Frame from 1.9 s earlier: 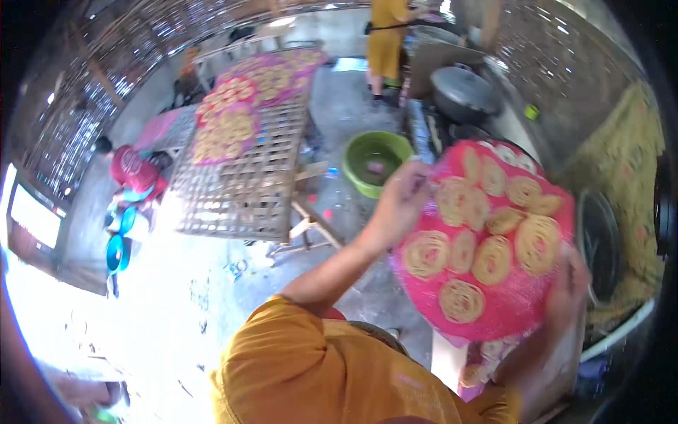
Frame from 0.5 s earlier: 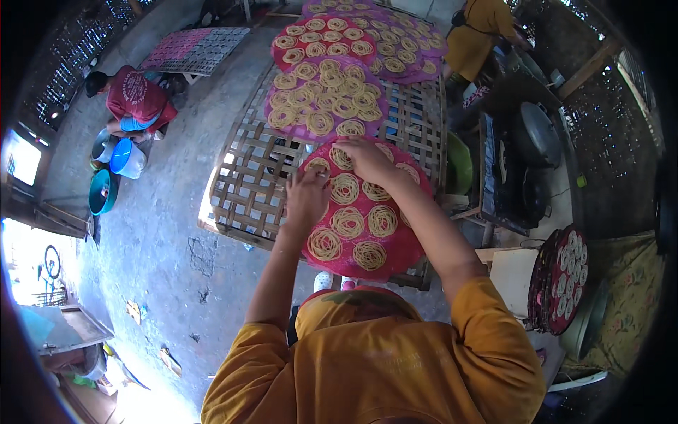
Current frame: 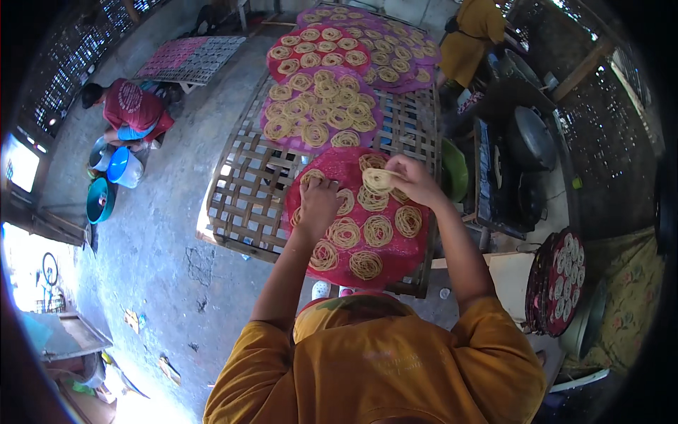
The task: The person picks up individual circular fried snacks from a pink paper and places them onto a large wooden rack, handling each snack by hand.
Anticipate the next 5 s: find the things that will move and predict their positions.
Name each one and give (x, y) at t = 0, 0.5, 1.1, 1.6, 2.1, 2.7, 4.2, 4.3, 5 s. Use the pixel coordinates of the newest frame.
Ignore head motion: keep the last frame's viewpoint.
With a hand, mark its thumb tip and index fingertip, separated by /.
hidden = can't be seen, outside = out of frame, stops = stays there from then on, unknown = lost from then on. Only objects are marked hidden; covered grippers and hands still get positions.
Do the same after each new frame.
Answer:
yellow spiral snack: (377, 180) (379, 204) (489, 299) (497, 416) (490, 404) (488, 400) (488, 400) (488, 400) hidden
yellow spiral snack: (342, 201) hidden hidden (511, 267) (501, 391) (507, 386) hidden hidden hidden
yellow spiral snack: hidden hidden hidden (509, 375) (509, 375) (508, 377) outside outside (419, 240)
left hand: (340, 199)/(339, 187) (368, 189)/(371, 173) (332, 121)/(328, 110) (506, 257)/(512, 246) (505, 385)/(507, 381) (509, 381)/(511, 377) (536, 380)/(539, 377) (525, 371)/(526, 370) (311, 251)/(306, 242)
right hand: (388, 179)/(387, 174) (392, 212)/(395, 204) (501, 314)/(501, 313) (507, 414)/(503, 416) (501, 411)/(503, 406) (519, 391)/(521, 391) outside outside (446, 241)/(441, 236)

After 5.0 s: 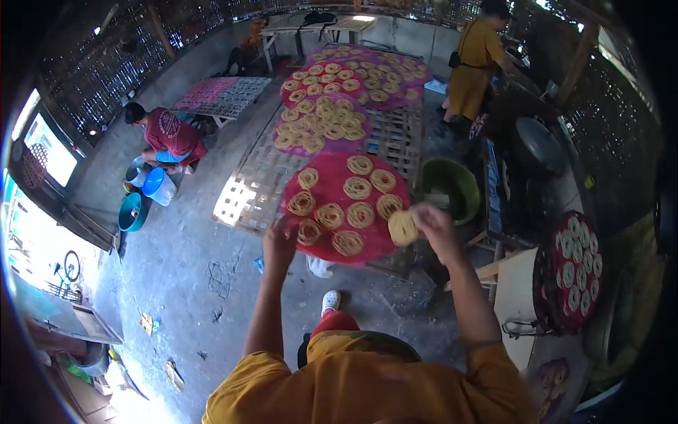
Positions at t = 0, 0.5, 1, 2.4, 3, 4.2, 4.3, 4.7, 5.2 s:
yellow spiral snack: (403, 227) (349, 179) (363, 192) (363, 167) (539, 412) hidden hidden hidden hidden
left hand: (299, 226)/(295, 219) (291, 194)/(289, 191) (289, 191)/(287, 189) (290, 190)/(290, 187) (342, 198)/(339, 179) (283, 192)/(271, 181) (280, 192)/(271, 183) (286, 196)/(285, 193) (290, 192)/(287, 185)
right hand: (417, 213)/(413, 211) (346, 157)/(343, 153) (402, 197)/(404, 188) (368, 173)/(377, 170) (543, 413)/(542, 414) (547, 379)/(552, 373) (521, 332)/(524, 324) (410, 208)/(414, 206) (412, 203)/(417, 203)

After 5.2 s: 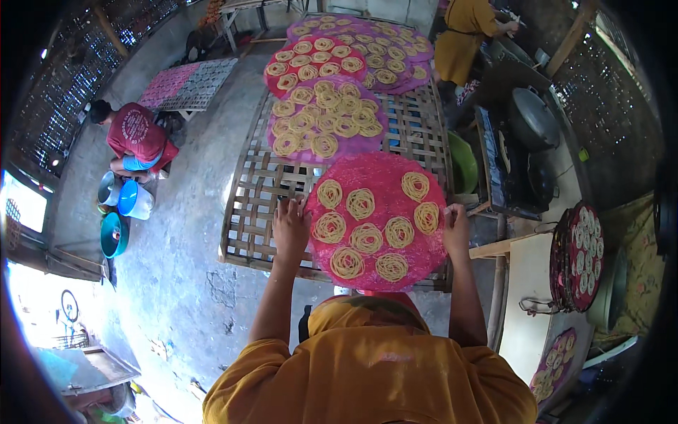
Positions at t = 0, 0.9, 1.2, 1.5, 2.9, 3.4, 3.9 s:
red round mesh sheet: (376, 220) (376, 221) (376, 220) (377, 221) (358, 207) (374, 207) (374, 222)
left hand: (307, 212)/(301, 204) (309, 210)/(307, 205) (319, 214)/(317, 208) (315, 205)/(314, 199) (360, 189)/(374, 183) (427, 230)/(430, 205) (301, 208)/(299, 202)
right hand: (447, 209)/(450, 207) (438, 217)/(439, 217) (439, 214)/(439, 213) (441, 212)/(442, 209) (434, 226)/(429, 222) (443, 206)/(419, 203) (439, 221)/(432, 210)

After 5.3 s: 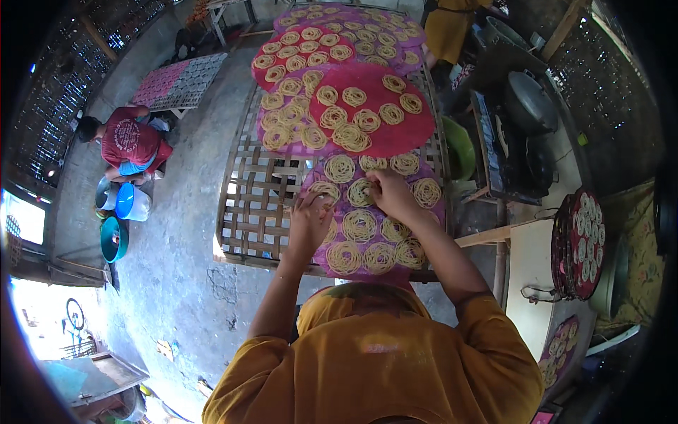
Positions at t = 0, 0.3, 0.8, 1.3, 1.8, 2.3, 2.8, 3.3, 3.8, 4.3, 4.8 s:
yellow spiral snack: (359, 225) (359, 225) (368, 222) (294, 187) (309, 210) (323, 235) (351, 230) (300, 251) (288, 244) (414, 269) (495, 334)
pair of yellow spiral snacks: (361, 192) (359, 194) (398, 191) (377, 193) (323, 193) (335, 213) (359, 214) (318, 234) (329, 217) (487, 304) (539, 366)
yellow spiral snack: (396, 228) (396, 228) (396, 228) (396, 228) (396, 228) (394, 229) (376, 174) (342, 172) (492, 226) (537, 373) (557, 354)
left hand: (330, 210)/(329, 200) (356, 216)/(351, 202) (367, 228)/(364, 217) (283, 199)/(281, 182) (275, 189)/(312, 175) (291, 209)/(330, 202) (329, 207)/(360, 207) (270, 231)/(300, 217) (275, 221)/(308, 205) (481, 282)/(489, 286) (552, 350)/(543, 355)
right hand: (371, 187)/(370, 179) (367, 189)/(371, 181) (400, 182)/(403, 177) (375, 193)/(381, 181) (315, 185)/(314, 174) (395, 230)/(391, 218) (372, 161)/(366, 156) (341, 174)/(349, 163) (498, 232)/(498, 224) (541, 374)/(540, 372) (566, 351)/(566, 349)

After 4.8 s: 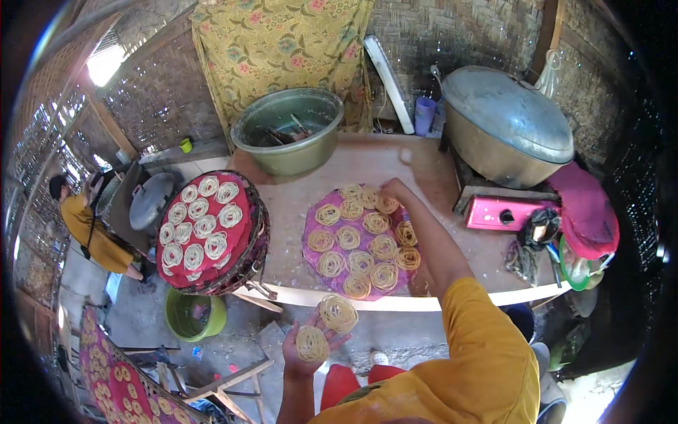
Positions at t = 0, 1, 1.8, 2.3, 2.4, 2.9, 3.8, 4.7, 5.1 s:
yellow spiral snack: (310, 343) (330, 234) hidden hidden hidden hidden (346, 232) hidden hidden
pair of yellow spiral snacks: (338, 313) (404, 220) (433, 232) (392, 221) (384, 225) (384, 225) (384, 225) hidden hidden
left hand: (294, 319)/(323, 305) (320, 211)/(345, 206) (363, 226)/(356, 224) (354, 227)/(346, 219) (354, 229)/(347, 221) (377, 223)/(370, 217) (289, 252)/(282, 245) (441, 323)/(448, 303) (360, 394)/(355, 386)
right hand: (381, 190)/(381, 186) (402, 212)/(401, 208) (436, 232)/(441, 229) (397, 215)/(399, 213) (393, 218)/(396, 216) (410, 205)/(404, 197) (351, 179)/(350, 176) (424, 296)/(408, 302) (430, 365)/(430, 365)

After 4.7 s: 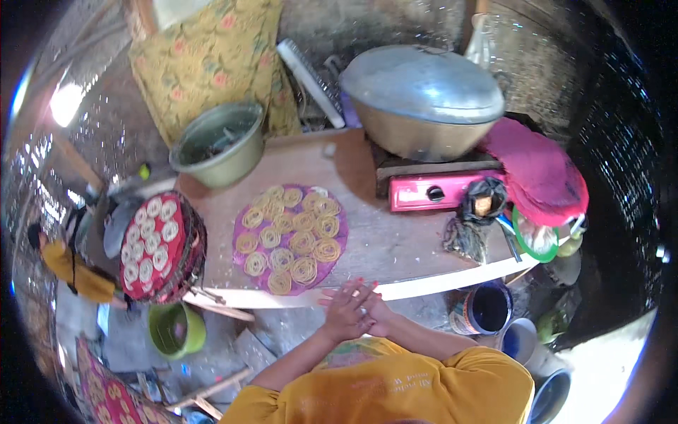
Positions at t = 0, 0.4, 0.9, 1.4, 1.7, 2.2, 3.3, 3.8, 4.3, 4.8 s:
left hand: (373, 313)/(376, 292) (327, 389)/(323, 381) outside (376, 404)/(373, 399) outside outside unknown
right hand: (351, 286)/(333, 293) (395, 356)/(398, 356) (404, 369)/(409, 366) (369, 359)/(373, 359) (358, 404)/(360, 399) outside unknown

